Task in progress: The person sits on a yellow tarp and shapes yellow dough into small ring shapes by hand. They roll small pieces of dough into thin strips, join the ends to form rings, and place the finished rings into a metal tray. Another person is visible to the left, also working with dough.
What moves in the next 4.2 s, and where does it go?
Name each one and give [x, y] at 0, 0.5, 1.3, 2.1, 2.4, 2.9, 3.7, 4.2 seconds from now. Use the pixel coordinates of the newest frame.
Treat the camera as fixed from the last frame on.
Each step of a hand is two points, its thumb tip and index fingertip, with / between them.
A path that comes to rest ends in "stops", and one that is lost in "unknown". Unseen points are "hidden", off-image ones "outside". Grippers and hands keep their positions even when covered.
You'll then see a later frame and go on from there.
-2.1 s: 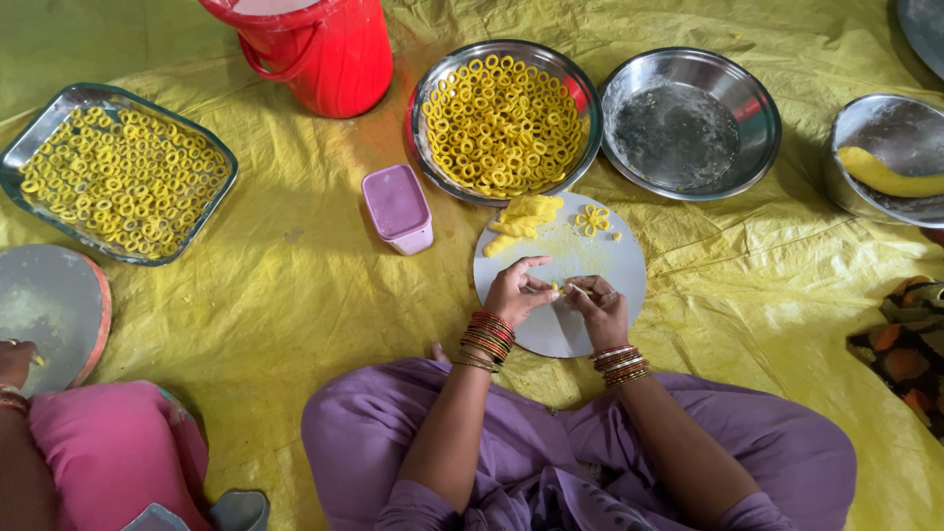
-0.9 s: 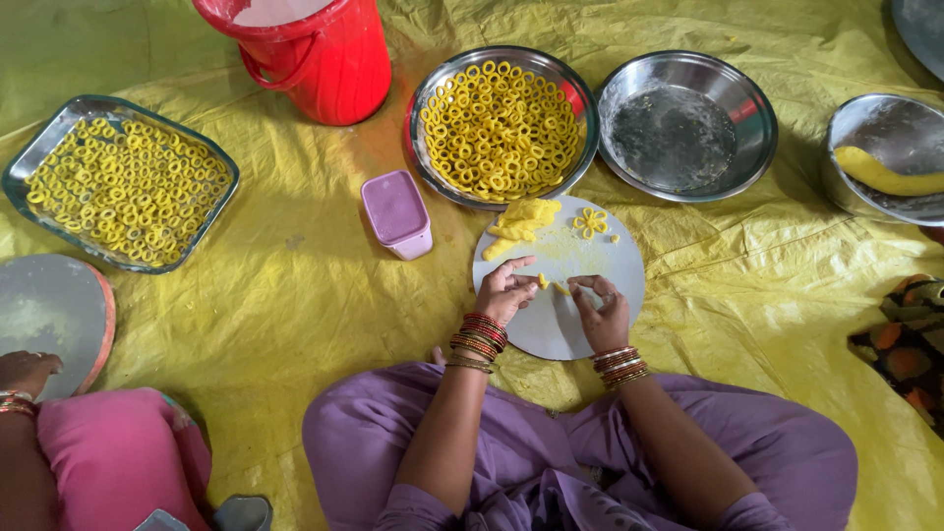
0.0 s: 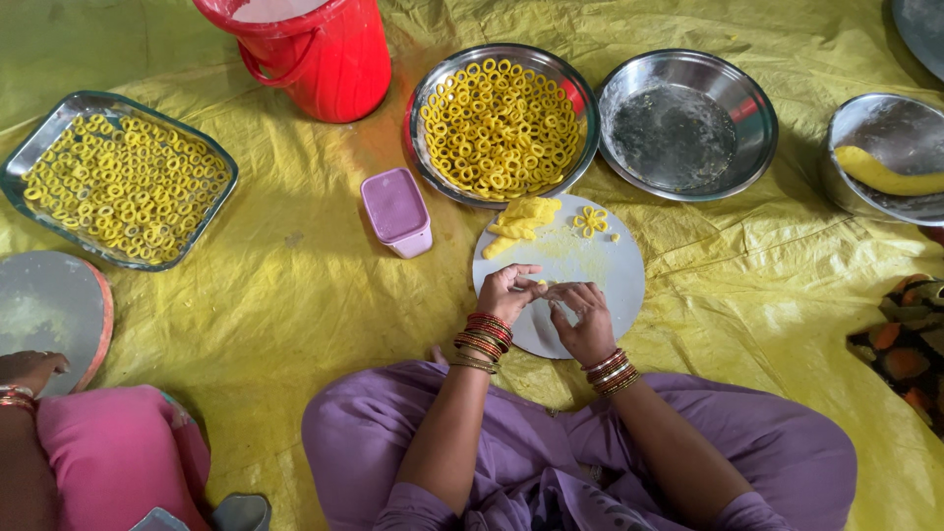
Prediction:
small yellow dough strip / ring: [541, 285] [549, 292] [545, 313] hidden hidden hidden hidden hidden
small yellow dough strip / ring: [553, 290] [553, 290] [553, 290] [553, 290] [553, 290] [526, 305] [552, 268] [551, 272]
left hand: [546, 287]/[542, 268] [543, 272]/[549, 265] [542, 302]/[538, 285] [407, 270]/[405, 261] [436, 288]/[439, 281] [514, 308]/[523, 292] [542, 271]/[544, 267] [545, 282]/[550, 274]
right hand: [555, 308]/[550, 293] [559, 295]/[553, 280] [560, 316]/[556, 305] [455, 274]/[460, 255] [500, 327]/[500, 300] [535, 309]/[538, 300] [567, 269]/[564, 260] [563, 271]/[563, 261]

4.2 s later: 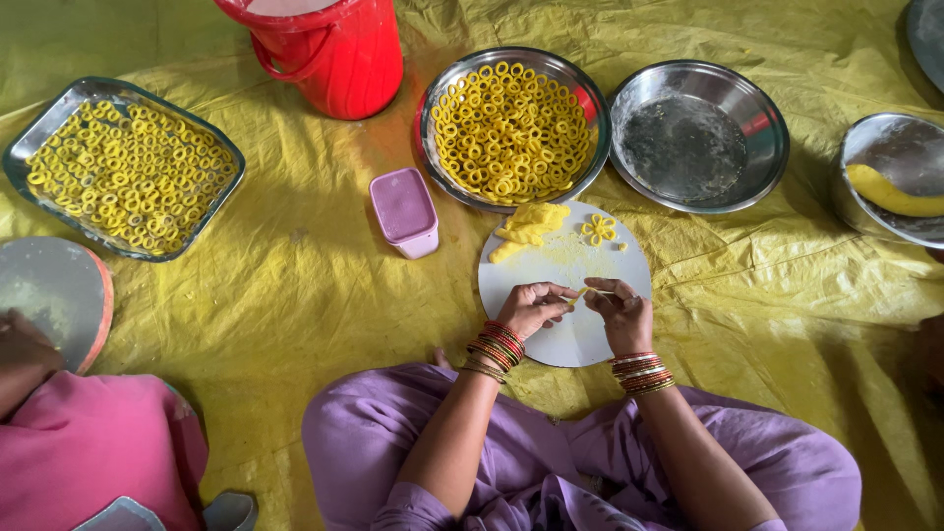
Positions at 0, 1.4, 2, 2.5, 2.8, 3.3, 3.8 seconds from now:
left hand: [572, 306]/[577, 297] [563, 297]/[566, 286] [565, 293]/[569, 276] [564, 296]/[564, 277] [561, 288]/[564, 287] stops
right hand: [590, 295]/[590, 284] [584, 301]/[576, 286] [581, 299]/[575, 292] stops

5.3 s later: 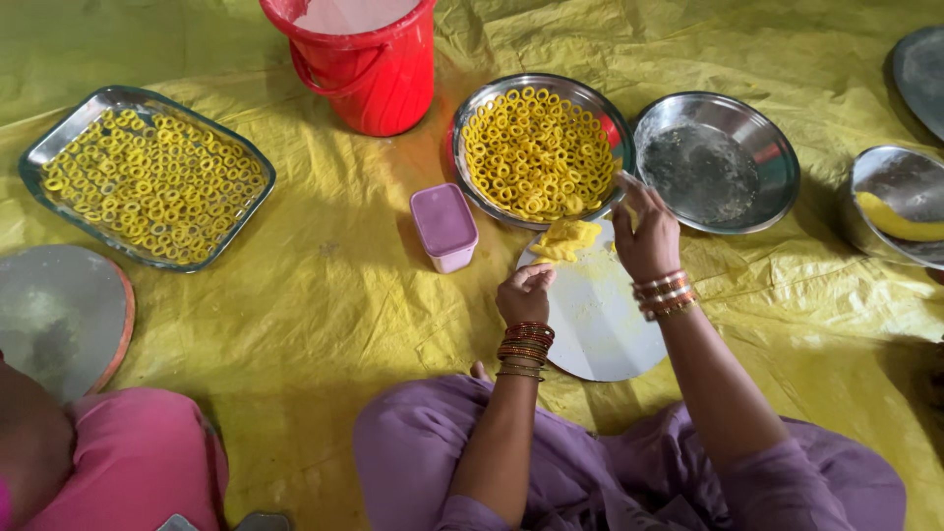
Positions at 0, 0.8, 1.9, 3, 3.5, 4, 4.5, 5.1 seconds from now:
yellow dough roll: hidden hidden [611, 309] [707, 273] [692, 277] [696, 276] [699, 274] [667, 257]
left hand: [553, 268]/[548, 261] [494, 276]/[494, 252] [548, 271]/[547, 251] [641, 257]/[637, 243] [633, 261]/[632, 245] [639, 258]/[639, 245] [633, 260]/[633, 246] [606, 236]/[604, 224]
right hand: [617, 210]/[619, 183] [537, 279]/[535, 255] [613, 315]/[645, 269] [668, 314]/[717, 266] [663, 310]/[709, 270] [663, 310]/[711, 269] [667, 300]/[718, 264] [636, 271]/[675, 235]

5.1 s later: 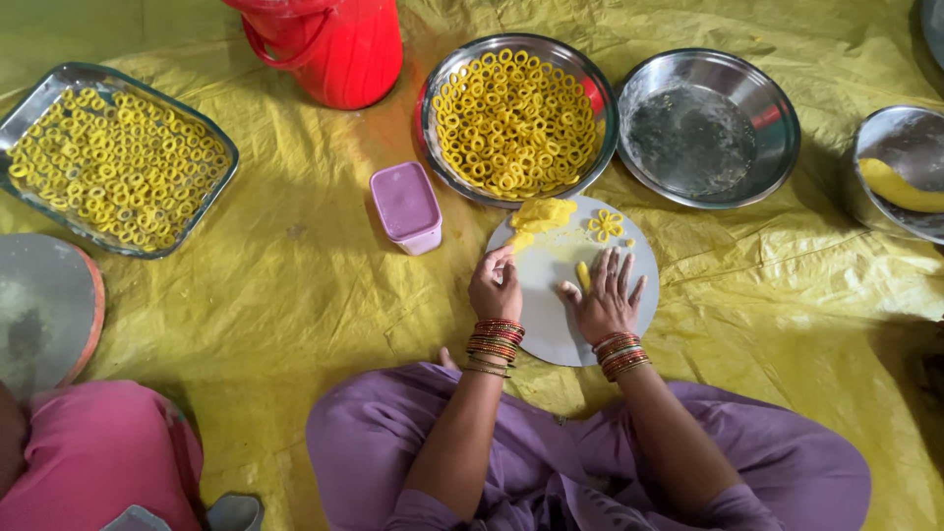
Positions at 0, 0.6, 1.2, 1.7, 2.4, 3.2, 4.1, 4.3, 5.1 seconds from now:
yellow dough roll: [583, 276] [570, 292] [606, 305] [576, 347] [575, 335] [574, 322] [581, 308] [582, 305] [562, 314]
left hand: [509, 258]/[508, 243] [526, 271]/[524, 256] [542, 302]/[542, 279] [568, 350]/[582, 331] [534, 283]/[523, 280] [528, 301]/[516, 292] [517, 283]/[521, 267] [511, 285]/[513, 269] [520, 272]/[519, 259]
right hand: [549, 290]/[594, 250] [543, 337]/[573, 285] [595, 333]/[618, 307] [583, 345]/[583, 338] [552, 374]/[574, 328] [546, 325]/[598, 282] [519, 383]/[556, 324] [561, 306]/[618, 271] [520, 371]/[552, 315]

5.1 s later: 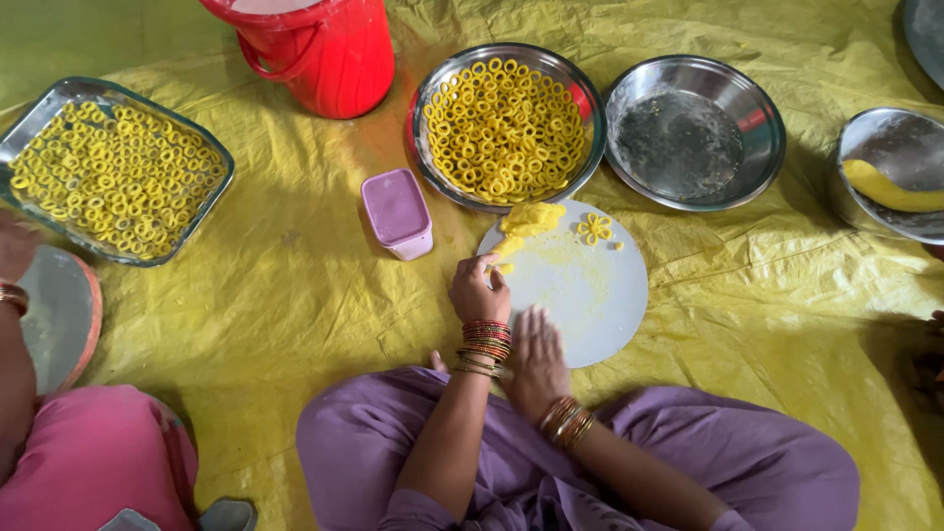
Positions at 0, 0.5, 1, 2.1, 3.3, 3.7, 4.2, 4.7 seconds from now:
yellow dough roll: [537, 309] [526, 314] [550, 299] [553, 300] [537, 284] hidden hidden hidden
left hand: [495, 268]/[493, 255] [489, 269]/[488, 258] [480, 271]/[480, 261] [479, 276]/[476, 265] [482, 257]/[479, 247] [478, 261]/[477, 249] [482, 262]/[480, 250] [489, 261]/[481, 243]
right hand: [496, 364]/[526, 309] [517, 348]/[538, 295] [525, 309]/[580, 268] [527, 314]/[588, 279] [509, 295]/[550, 253] [501, 343]/[517, 289] [487, 363]/[511, 297] [489, 353]/[508, 296]

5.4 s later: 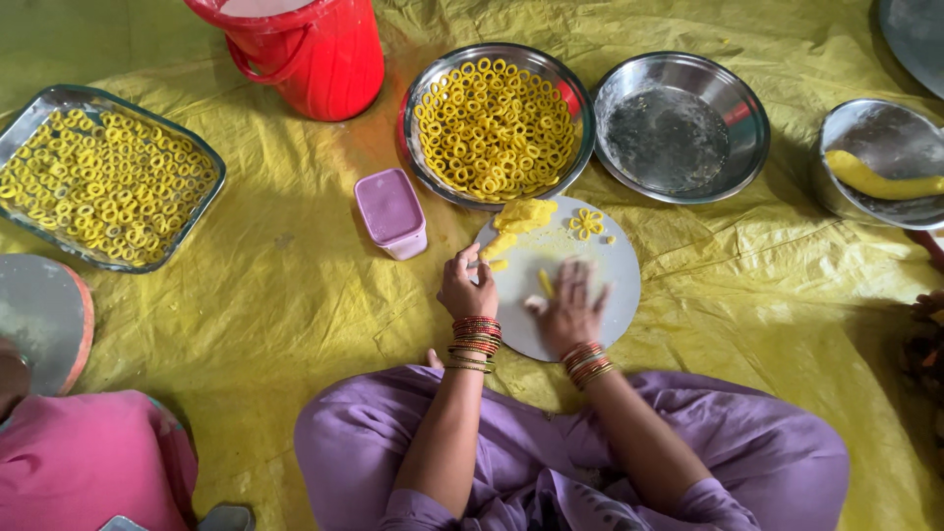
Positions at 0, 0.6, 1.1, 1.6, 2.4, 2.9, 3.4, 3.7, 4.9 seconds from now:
yellow dough roll: [546, 283] [542, 289] [533, 290] [533, 287] [533, 282] [543, 265] [548, 259] [551, 260] [561, 264]
right hand: [526, 304]/[567, 260] [522, 307]/[564, 264] [510, 320]/[556, 271] [488, 348]/[511, 288] [528, 292]/[578, 253] [512, 296]/[546, 253] [516, 292]/[554, 248] [505, 317]/[528, 261] [531, 285]/[578, 244]

